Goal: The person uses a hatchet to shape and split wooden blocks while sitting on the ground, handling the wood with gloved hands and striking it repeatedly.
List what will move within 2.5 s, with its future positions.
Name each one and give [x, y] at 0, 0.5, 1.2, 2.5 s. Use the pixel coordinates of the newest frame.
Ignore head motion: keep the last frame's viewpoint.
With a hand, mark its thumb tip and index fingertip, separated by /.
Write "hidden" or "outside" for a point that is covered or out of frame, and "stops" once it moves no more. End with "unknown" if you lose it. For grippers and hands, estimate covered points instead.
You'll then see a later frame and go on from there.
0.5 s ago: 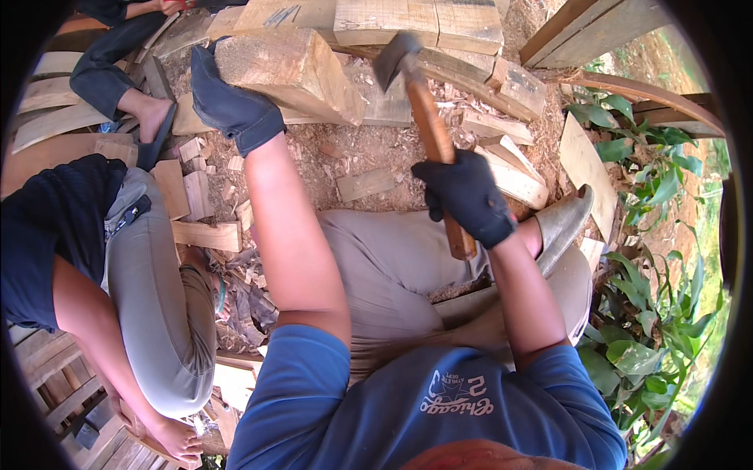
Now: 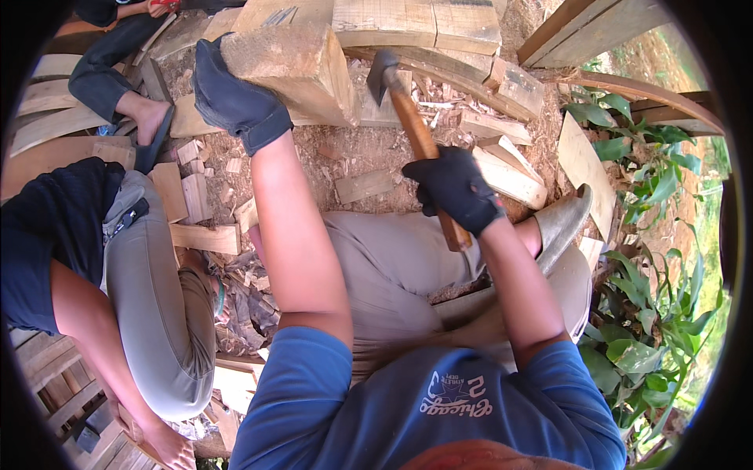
wooden-handled hatchet: [414, 132] [409, 143] [489, 200] [486, 195]
thick tapered wooden block: [289, 73] [290, 72] [284, 130] [281, 166]
left hand: [196, 57]/[220, 34] [197, 62]/[217, 39] [199, 74]/[240, 68] [223, 150]/[255, 134]
right hand: [411, 167]/[418, 180] [405, 182]/[414, 194] [516, 207]/[488, 225] [516, 209]/[487, 224]

